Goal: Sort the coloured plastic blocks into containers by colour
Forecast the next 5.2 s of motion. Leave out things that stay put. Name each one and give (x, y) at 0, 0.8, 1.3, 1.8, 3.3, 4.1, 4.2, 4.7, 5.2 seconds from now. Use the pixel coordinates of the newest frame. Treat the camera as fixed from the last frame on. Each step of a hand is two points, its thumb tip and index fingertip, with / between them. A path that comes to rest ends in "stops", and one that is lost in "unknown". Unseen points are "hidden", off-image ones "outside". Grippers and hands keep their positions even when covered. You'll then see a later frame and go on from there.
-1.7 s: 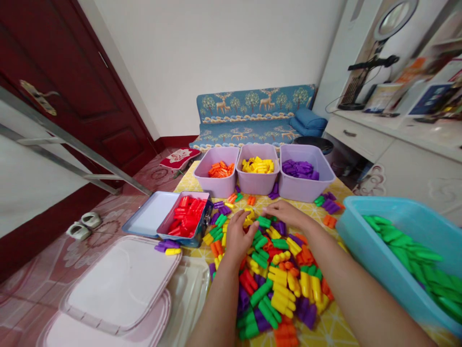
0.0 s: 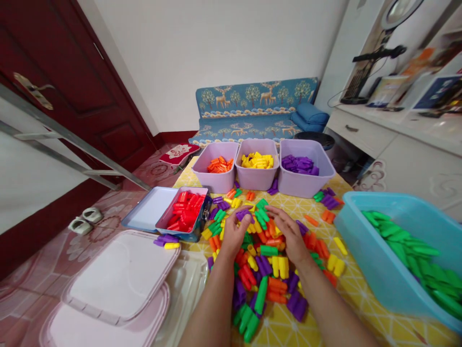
yellow plastic block: hidden (272, 229) (263, 220) (268, 226) hidden hidden hidden hidden hidden
green plastic block: hidden hidden hidden hidden (264, 217) (439, 259) hidden hidden hidden
left hand: (249, 213)/(251, 207) (260, 223)/(260, 216) (259, 220)/(262, 216) (245, 211)/(248, 221) (258, 222)/(257, 219) (265, 237)/(265, 223) (263, 239)/(265, 224) (257, 231)/(260, 213) (250, 215)/(251, 207)
right hand: (275, 218)/(267, 207) (274, 236)/(267, 223) (263, 222)/(262, 220) (268, 219)/(269, 218) (270, 217)/(265, 217) (343, 199)/(329, 194) (303, 206)/(301, 200) (265, 233)/(259, 210) (259, 226)/(255, 211)

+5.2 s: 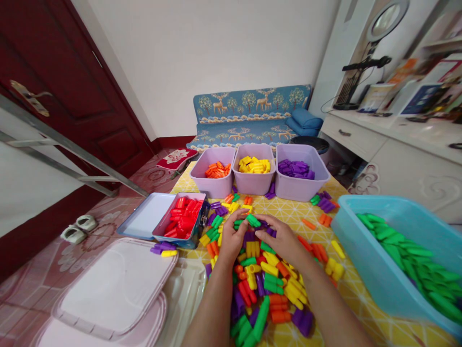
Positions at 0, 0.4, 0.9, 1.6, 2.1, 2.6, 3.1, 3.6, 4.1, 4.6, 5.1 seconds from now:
green plastic block: (253, 222) (260, 219) (310, 198) hidden hidden hidden hidden hidden hidden hidden hidden
green plastic block: (238, 224) (237, 224) (231, 215) (238, 217) (252, 222) (285, 204) hidden hidden hidden hidden hidden
bunch of purple blocks: hidden hidden hidden hidden hidden hidden hidden (257, 228) (258, 226) (257, 224) (264, 220)
left hand: (248, 221)/(248, 212) (245, 217)/(247, 211) (237, 215)/(232, 202) (238, 219)/(238, 212) (255, 224)/(259, 213) (266, 234)/(267, 222) (270, 250)/(268, 230) (257, 232)/(254, 209) (253, 223)/(253, 214) (255, 223)/(259, 217) (233, 223)/(228, 211)
right hand: (257, 231)/(252, 216) (261, 222)/(259, 218) (306, 204)/(306, 202) (295, 207)/(291, 206) (257, 227)/(255, 218) (288, 210)/(289, 205) (302, 213)/(298, 210) (258, 235)/(251, 218) (260, 235)/(253, 219) (261, 229)/(255, 223) (272, 219)/(269, 213)

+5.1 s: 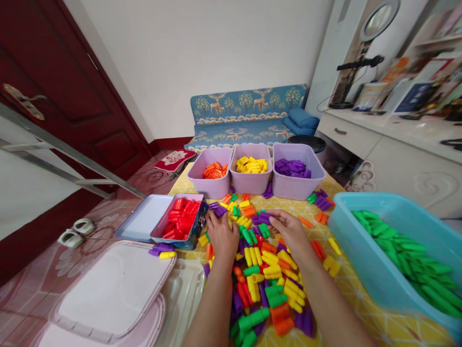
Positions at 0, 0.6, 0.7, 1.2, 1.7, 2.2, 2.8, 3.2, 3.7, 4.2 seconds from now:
bunch of purple blocks: (261, 219) (256, 225) (256, 225) (253, 226) (251, 223) (251, 224) (253, 222) (254, 223) (257, 227) (295, 156)
left hand: (231, 223)/(226, 211) (235, 224)/(235, 216) (238, 221)/(237, 214) (252, 221)/(253, 214) (259, 227)/(257, 214) (261, 232)/(257, 214) (254, 222)/(257, 216) (253, 221)/(257, 217) (254, 222)/(251, 206) (254, 222)/(257, 215)
right hand: (269, 218)/(266, 212) (260, 229)/(254, 221) (260, 229)/(254, 221) (259, 226)/(254, 220) (259, 226)/(255, 221) (259, 224)/(256, 220) (257, 223)/(254, 217) (256, 224)/(256, 218) (257, 231)/(250, 222) (287, 167)/(299, 148)

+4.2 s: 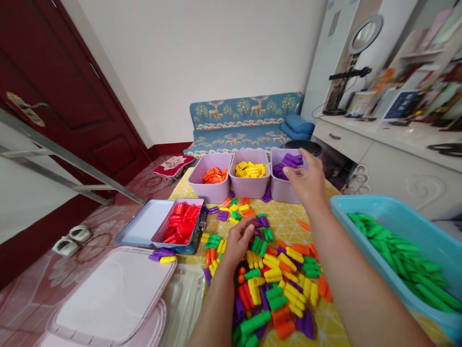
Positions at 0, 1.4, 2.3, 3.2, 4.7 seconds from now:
purple plastic block: hidden hidden (379, 238) (396, 270) (259, 224)
left hand: (254, 225)/(257, 219) (255, 235)/(256, 224) (255, 234)/(257, 225) (254, 233)/(255, 224) (256, 228)/(257, 226)
right hand: (284, 172)/(295, 154) (319, 238)/(308, 228) (362, 213)/(365, 218) (404, 266)/(413, 265) (256, 229)/(253, 228)

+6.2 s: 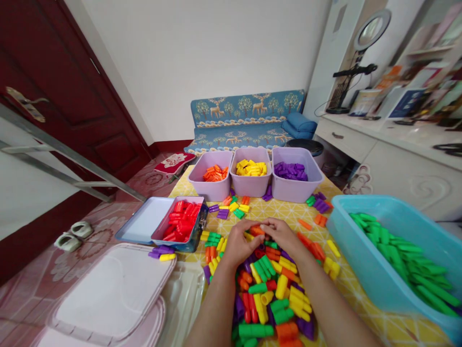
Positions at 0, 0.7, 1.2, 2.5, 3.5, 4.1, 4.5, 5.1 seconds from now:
pile of mixed coloured blocks: (266, 278) (263, 272) (263, 272) (259, 273) (268, 271) (258, 272) (259, 272) (262, 271)
orange plastic block: (256, 230) (246, 218) (244, 218) hidden hidden hidden hidden hidden
left hand: (263, 235)/(264, 224) (244, 219)/(247, 217) (244, 219)/(246, 219) outside/(274, 312) (254, 241)/(249, 224) (250, 239)/(247, 220) (255, 241)/(253, 221) (251, 244)/(249, 220)
right hand: (260, 227)/(260, 229) (262, 226)/(260, 224) (259, 230)/(258, 226) (261, 229)/(259, 226) (293, 237)/(301, 224) (257, 238)/(254, 218) (257, 237)/(256, 225) (258, 241)/(255, 233)

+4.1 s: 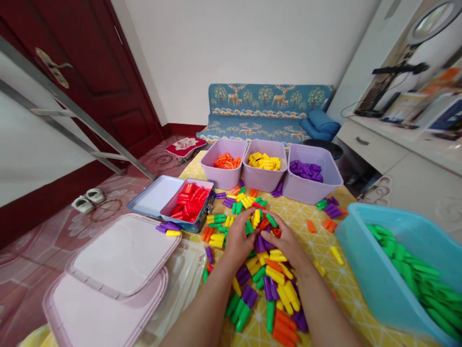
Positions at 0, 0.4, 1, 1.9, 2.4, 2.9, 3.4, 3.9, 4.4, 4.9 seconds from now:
green plastic block: (271, 221) (273, 224) (272, 229) (265, 221) (266, 220) (277, 214) (409, 229) hidden hidden hidden
left hand: (256, 230)/(256, 211) (260, 232)/(262, 213) (256, 235)/(257, 212) (255, 228)/(258, 215) (255, 223)/(252, 211) (259, 224)/(257, 216) (260, 225)/(260, 218) (258, 229)/(259, 217) (263, 233)/(266, 217) (254, 224)/(257, 211)
right hand: (263, 230)/(263, 211) (264, 229)/(264, 218) (263, 233)/(262, 225) (268, 226)/(267, 219) (269, 226)/(268, 219) (279, 218)/(278, 213) (399, 223)/(373, 210) (281, 231)/(281, 222) (266, 233)/(265, 215) (269, 229)/(267, 218)

